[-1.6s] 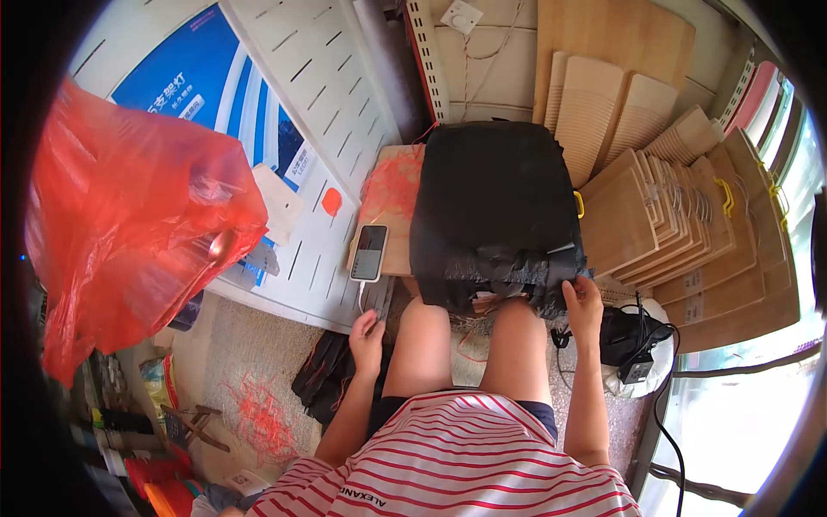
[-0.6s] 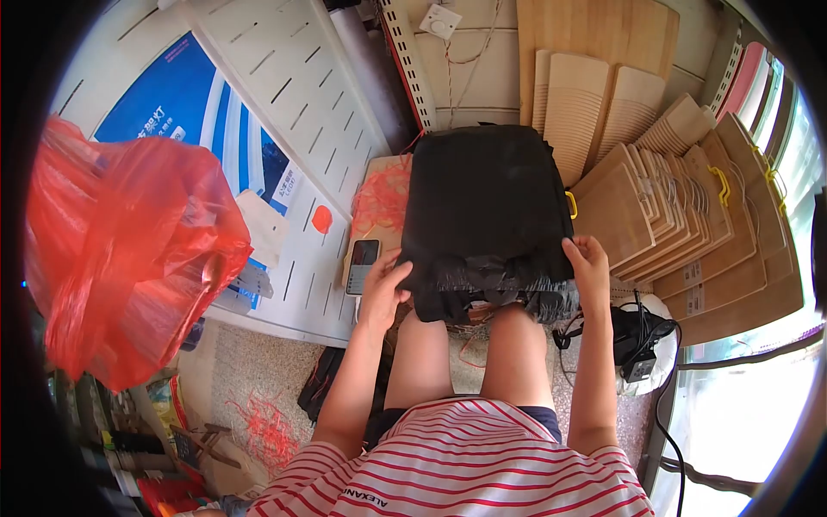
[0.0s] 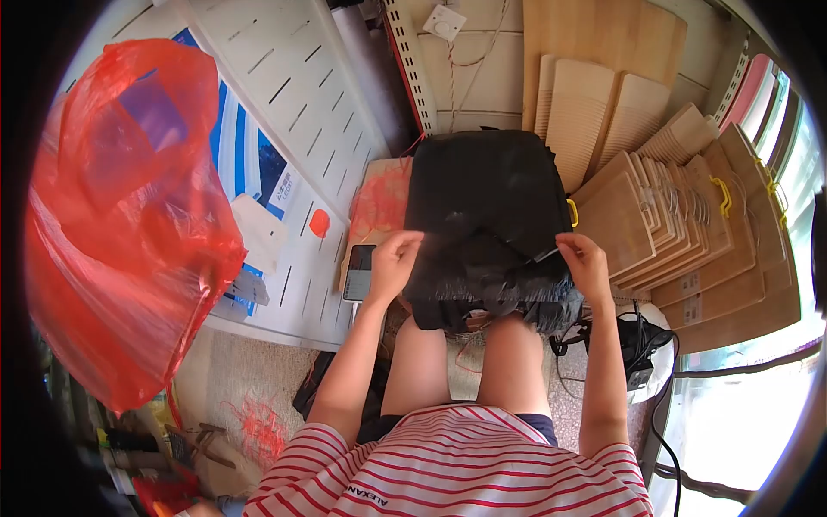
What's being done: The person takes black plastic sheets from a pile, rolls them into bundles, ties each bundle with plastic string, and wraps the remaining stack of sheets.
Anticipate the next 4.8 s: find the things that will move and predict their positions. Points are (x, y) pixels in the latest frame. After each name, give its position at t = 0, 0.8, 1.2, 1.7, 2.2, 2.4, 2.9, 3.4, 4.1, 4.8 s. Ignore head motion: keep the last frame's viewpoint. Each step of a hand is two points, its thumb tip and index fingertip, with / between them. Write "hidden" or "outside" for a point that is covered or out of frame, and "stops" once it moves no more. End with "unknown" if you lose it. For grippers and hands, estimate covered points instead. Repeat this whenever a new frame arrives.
black plastic sheets: (486, 207) (484, 207) (483, 215) (487, 215) (489, 249) (488, 250) (488, 260) (494, 264) (489, 254) (484, 249)
left hand: (418, 243)/(420, 235) (425, 250)/(429, 242) (423, 268)/(429, 264) (424, 264)/(421, 263) (475, 313)/(471, 315) (454, 320)/(445, 337) (434, 296)/(429, 284) (457, 343)/(492, 325) (434, 287)/(434, 277) (440, 314)/(460, 289)
right hand: (564, 245)/(561, 238) (555, 252)/(549, 243) (569, 277)/(566, 271) (564, 251)/(573, 256) (493, 313)/(486, 325) (506, 319)/(504, 324) (525, 331)/(520, 335) (526, 333)/(524, 338) (513, 305)/(529, 318) (508, 202)/(481, 209)

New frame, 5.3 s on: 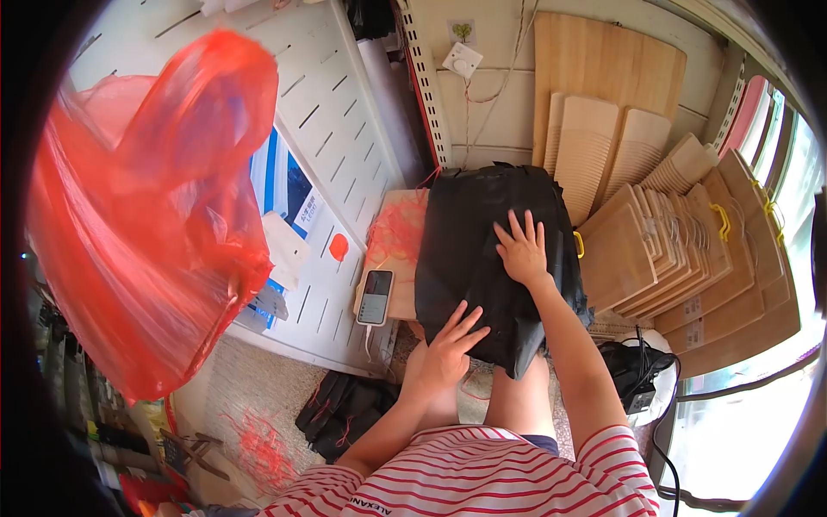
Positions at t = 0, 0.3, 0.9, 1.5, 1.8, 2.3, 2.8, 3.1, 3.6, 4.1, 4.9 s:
black plastic sheets: (500, 282) (499, 285) (511, 286) (518, 301) (515, 307) (501, 330) (479, 426) (479, 419) (487, 414) (486, 413) (477, 408)
left hand: (463, 349)/(488, 330) (465, 356)/(480, 339) (465, 335)/(460, 335) (479, 344)/(470, 327) (484, 371)/(502, 339) (504, 407)/(513, 384) (435, 428)/(412, 417) (428, 406)/(419, 395) (477, 436)/(475, 392) (466, 441)/(478, 387) (433, 415)/(407, 399)
right hand: (499, 250)/(498, 220) (501, 249)/(502, 229) (536, 344)/(541, 346) (515, 352)/(533, 341) (513, 354)/(531, 335) (522, 364)/(524, 351) (521, 429)/(513, 415) (527, 417)/(518, 407) (535, 407)/(529, 396) (514, 438)/(512, 413) (508, 408)/(528, 394)

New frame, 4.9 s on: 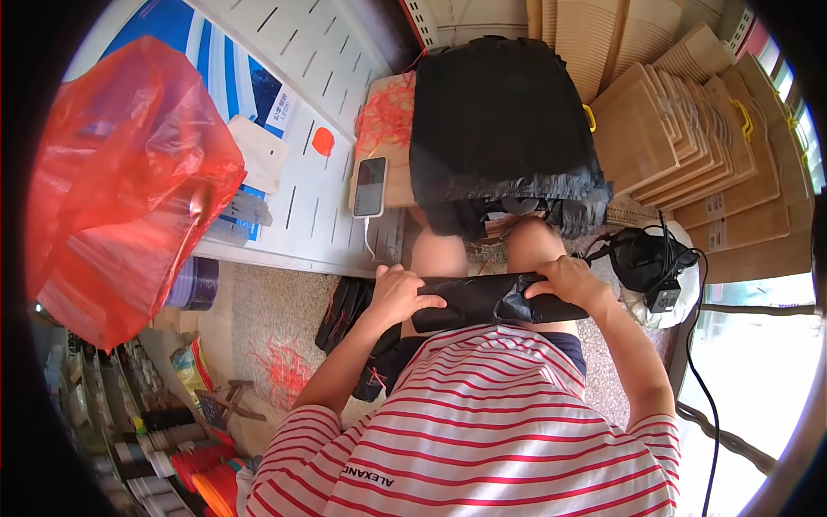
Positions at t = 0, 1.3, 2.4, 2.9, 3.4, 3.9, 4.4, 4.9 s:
black plastic sheets: (491, 300) (490, 285) (481, 274) (473, 267) (475, 251) (565, 228) (576, 207) (530, 164)
red plastic string: hidden hidden hidden hidden hidden (382, 134) (413, 99) (490, 158)
left hand: (443, 311)/(414, 295) (454, 246)/(449, 228) (492, 285)/(487, 258) (461, 249)/(458, 231) (486, 235)/(486, 219) (390, 155)/(394, 141) (407, 121)/(424, 111) (453, 181)/(470, 161)
right hand: (525, 298)/(546, 283) (525, 317)/(532, 301) (503, 298)/(494, 293) (516, 315)/(532, 259) (510, 286)/(517, 239) (586, 249)/(591, 224) (589, 223)/(577, 205) (548, 172)/(541, 154)

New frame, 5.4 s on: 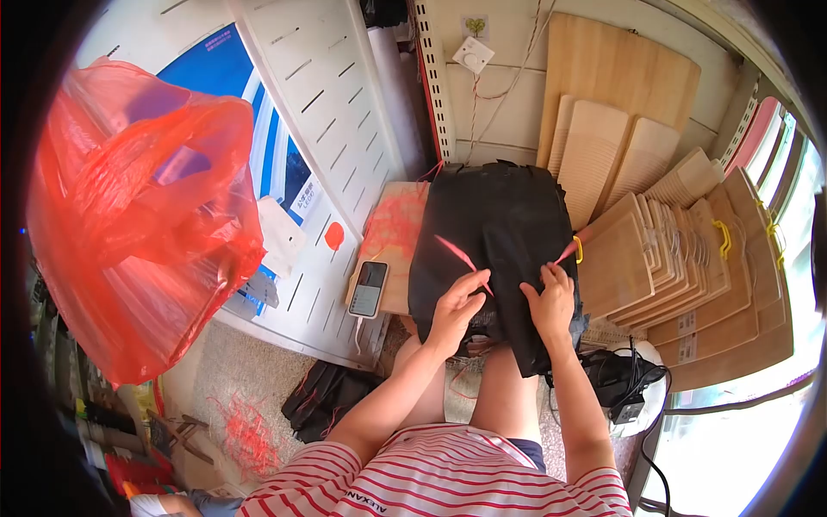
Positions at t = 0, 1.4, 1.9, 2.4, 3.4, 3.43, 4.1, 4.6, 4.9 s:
black plastic sheets: (517, 295) (529, 300) (529, 300) (529, 300) (529, 300) (529, 300) (488, 361) (374, 412) (332, 419)
red plastic string: (488, 287) (522, 283) (519, 282) (520, 282) (522, 283) (522, 283) (487, 352) (361, 414) (321, 420)
left hand: (482, 297)/(486, 275) (491, 284)/(494, 283) (514, 277)/(513, 275) (510, 280)/(518, 268) (506, 276)/(506, 274) (504, 278)/(505, 274) (485, 365)/(484, 345) (358, 424)/(363, 394) (318, 429)/(320, 411)
right hand: (532, 284)/(545, 267) (543, 286)/(547, 284) (517, 284)/(520, 281) (528, 283)/(526, 282) (536, 292)/(541, 292) (540, 293)/(545, 292) (492, 388)/(484, 380) (543, 342)/(539, 337) (555, 348)/(552, 343)

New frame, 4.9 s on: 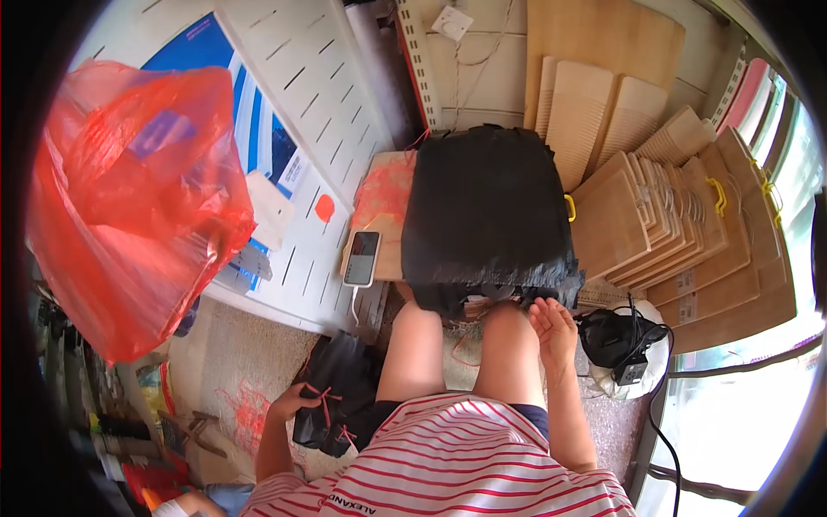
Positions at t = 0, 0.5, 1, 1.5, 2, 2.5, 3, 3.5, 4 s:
black plastic sheets: (332, 392) (310, 387) (316, 367) stops
black plastic sheets: hidden hidden (478, 208) (492, 214) (497, 213) (488, 226) (485, 250) (475, 257) (467, 255)
left hand: (321, 404)/(322, 387) (311, 400)/(308, 389) (339, 391)/(333, 373) (485, 300)/(490, 287) (508, 241)/(508, 228) (487, 322)/(491, 304) (423, 311)/(421, 293) (394, 313)/(395, 294) (381, 305)/(396, 301)
right hand: (552, 305)/(549, 300) (552, 317)/(548, 310) (549, 316)/(547, 309) (550, 279)/(541, 283) (542, 264)/(534, 263) (527, 285)/(517, 279) (492, 332)/(493, 314) (568, 272)/(578, 255) (530, 240)/(534, 229)

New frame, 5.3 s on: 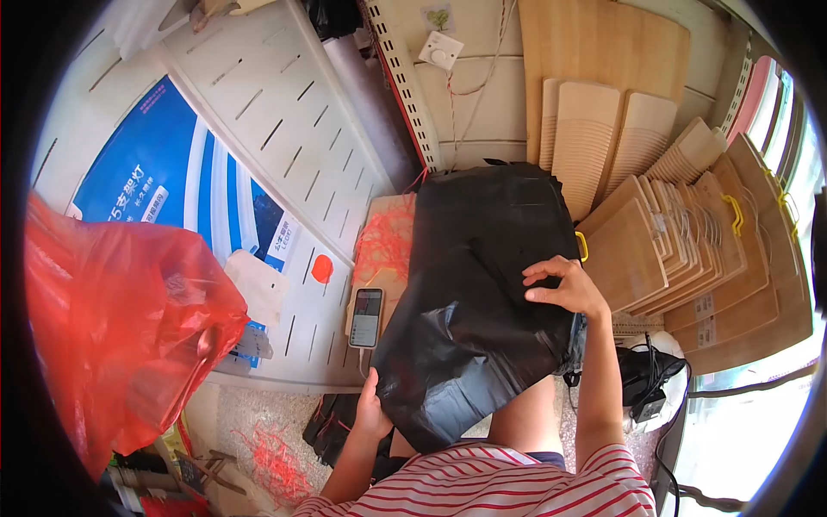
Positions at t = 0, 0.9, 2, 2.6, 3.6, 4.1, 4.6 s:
black plastic sheets: (472, 304) (480, 307) (484, 278) (477, 281) (489, 281) (494, 290) (501, 296)
left hand: (368, 368)/(403, 362) (371, 351)/(393, 350) (530, 317)/(543, 310) (439, 355)/(449, 353) (473, 362)/(474, 342) (500, 374)/(503, 356) (489, 373)/(475, 358)
right hand: (530, 297)/(529, 281) (567, 334)/(575, 341) (545, 334)/(550, 342) (500, 327)/(509, 305) (485, 252)/(469, 248) (521, 230)/(507, 237) (500, 281)/(506, 258)

